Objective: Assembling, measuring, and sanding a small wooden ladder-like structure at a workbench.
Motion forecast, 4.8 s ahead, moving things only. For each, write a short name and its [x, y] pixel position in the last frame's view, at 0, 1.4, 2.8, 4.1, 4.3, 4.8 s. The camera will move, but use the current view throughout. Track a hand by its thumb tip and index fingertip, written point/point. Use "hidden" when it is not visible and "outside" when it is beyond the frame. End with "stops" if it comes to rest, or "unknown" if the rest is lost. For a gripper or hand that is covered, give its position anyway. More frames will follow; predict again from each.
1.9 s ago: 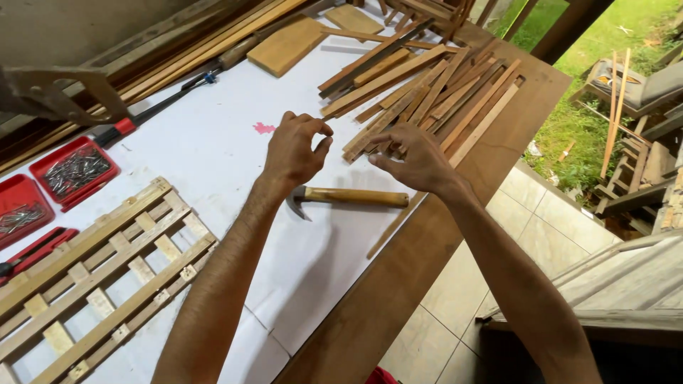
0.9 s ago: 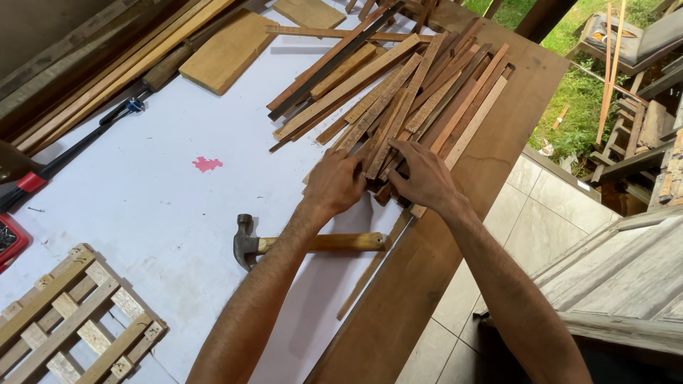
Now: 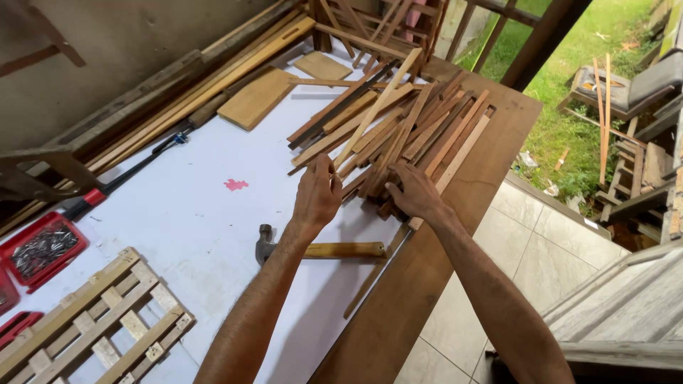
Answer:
long light wooden strip: [378, 108] [173, 270] stops
wooden lattice frame: [91, 331] [107, 374] [100, 370] outside outside outside
flat brownish wooden slat: hidden hidden hidden [81, 335] [81, 335] [37, 383]
left hand: [338, 175]/[330, 167] [143, 306]/[128, 284] outside outside outside [97, 350]/[80, 329]
right hand: [388, 185]/[390, 166] [181, 274]/[184, 251] [169, 305]/[161, 256] [100, 383]/[79, 333] [102, 359]/[96, 310] [139, 313]/[127, 275]

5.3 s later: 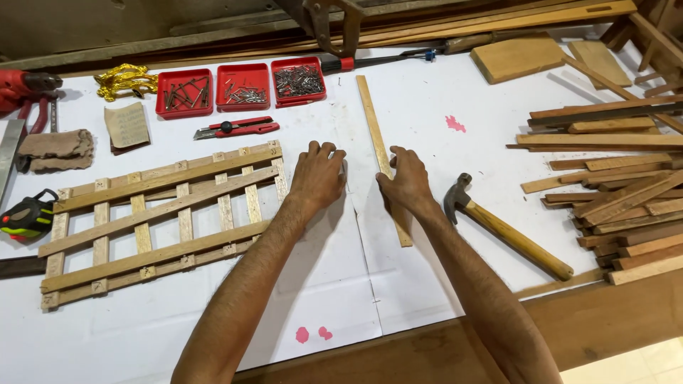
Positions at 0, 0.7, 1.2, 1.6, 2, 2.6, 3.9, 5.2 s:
long light wooden strip: [383, 160] [353, 168] stops
folded sandpaper: [127, 126] [127, 126] [127, 126] [127, 126] [127, 126] [118, 117] [313, 120] [349, 145]
left hand: [339, 180]/[340, 154] [346, 175]/[346, 157] [343, 173]/[347, 147] [301, 175]/[308, 159] [158, 183]/[157, 168] [138, 133]/[110, 122] [308, 109]/[313, 103] [337, 154]/[345, 142]
right hand: [379, 176]/[394, 149] [350, 183]/[357, 166] [349, 174]/[360, 161] [336, 158]/[340, 147] [204, 159]/[211, 146] [140, 132]/[149, 119] [347, 106]/[338, 101] [357, 156]/[350, 138]

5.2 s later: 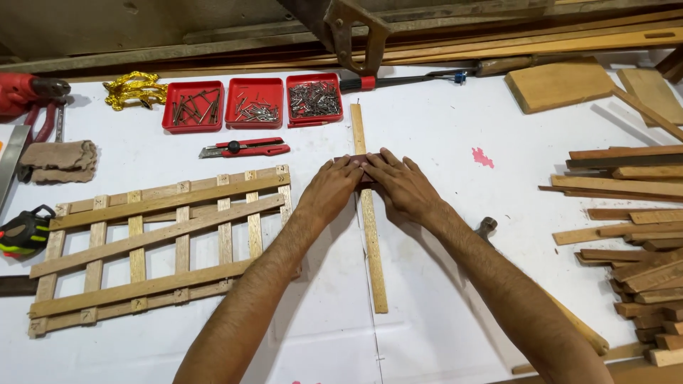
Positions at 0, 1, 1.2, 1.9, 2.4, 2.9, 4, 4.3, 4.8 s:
folded sandpaper: [363, 173] [360, 214] [358, 184] [359, 183] [360, 228] [348, 152] [353, 164] [352, 150] [435, 175]
left hand: [349, 181]/[359, 168] [351, 238]/[361, 218] [350, 203]/[359, 185] [350, 202]/[360, 184] [351, 257]/[361, 232] [341, 171]/[349, 152] [343, 183]/[351, 164] [336, 166]/[347, 150] [429, 168]/[426, 151]
right hand: [371, 186]/[365, 165] [382, 242]/[370, 216] [377, 204]/[367, 182] [374, 208]/[366, 183] [378, 257]/[370, 228] [363, 169]/[356, 147] [368, 182]/[360, 160] [366, 167]/[361, 146] [470, 169]/[470, 149]

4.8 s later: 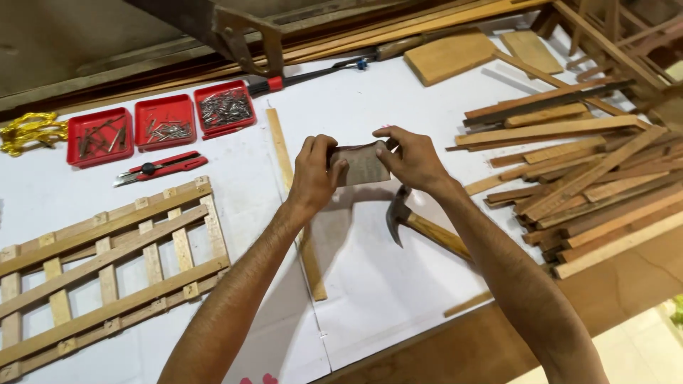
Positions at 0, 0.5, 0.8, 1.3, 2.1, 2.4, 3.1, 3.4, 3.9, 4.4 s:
folded sandpaper: [360, 164] [406, 164] stops
black and green tape measure: outside outside outside outside outside outside outside outside [284, 176] [339, 179]
left hand: [342, 159]/[335, 144] [394, 167]/[384, 147] [360, 166]/[350, 140] [170, 228]/[136, 203] outside outside outside outside [208, 209]/[202, 216] [273, 195]/[272, 195]
right hand: [378, 152]/[375, 134] [430, 154]/[435, 136] [397, 152]/[401, 126] [193, 204]/[191, 177] outside outside outside outside [270, 192]/[279, 178] [322, 196]/[322, 181]

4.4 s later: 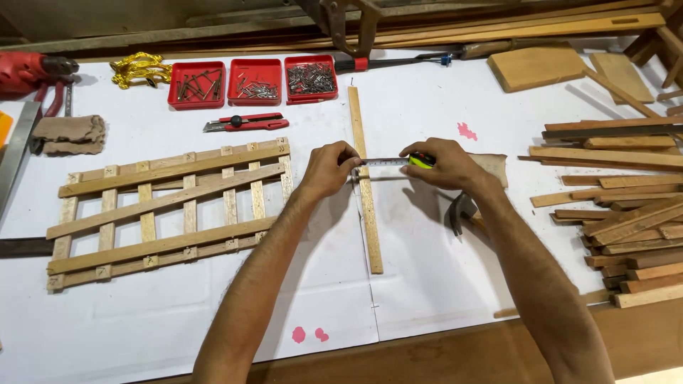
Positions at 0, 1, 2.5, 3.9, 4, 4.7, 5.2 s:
long light wooden strip: [365, 179] [365, 179] [365, 179] [370, 182] [372, 180] [377, 153] [313, 131]
black and green tape measure: [423, 160] [412, 154] [524, 187] [532, 218] stops
left hand: [359, 160]/[355, 160] [355, 153]/[352, 155] [504, 179]/[508, 165] [350, 160]/[357, 149] [343, 162]/[349, 151] [363, 141]/[354, 125] [296, 121]/[295, 118]
right hand: [404, 172]/[405, 158] [402, 164]/[401, 155] [495, 207]/[513, 171] [367, 177]/[386, 162] [360, 183]/[382, 163] [379, 159]/[373, 148] [341, 165]/[338, 160]

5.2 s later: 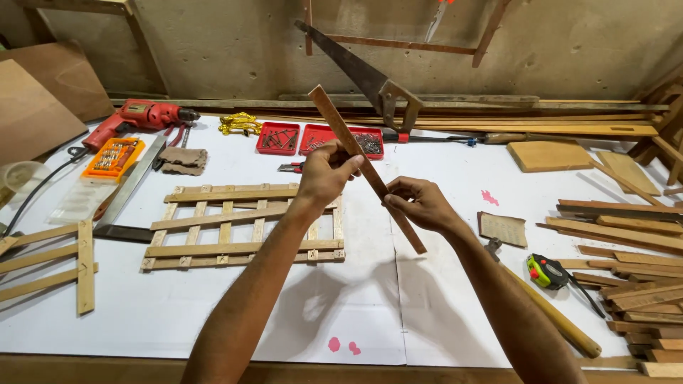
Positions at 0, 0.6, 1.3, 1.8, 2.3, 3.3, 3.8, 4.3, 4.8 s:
long light wooden strip: [368, 171] [377, 172] [408, 194] [400, 226] [394, 221] [400, 221] stops
folded sandpaper: [503, 229] [503, 229] [503, 229] [503, 229] [503, 229] [503, 229] [506, 230] [510, 224] [454, 198]
left hand: [361, 157]/[360, 156] [343, 163]/[338, 168] [399, 234]/[392, 232] [398, 204]/[394, 197] [395, 202]/[387, 196] [445, 209]/[436, 198] [495, 239]/[494, 215] [500, 218]/[497, 210] [445, 192]/[446, 187]
right hand: [386, 199]/[383, 196] [410, 179]/[412, 172] [412, 187]/[419, 175] [403, 212]/[405, 207] [397, 209]/[399, 200] [456, 208]/[455, 199] [518, 248]/[520, 237] [521, 233]/[554, 206] [467, 205]/[466, 194]

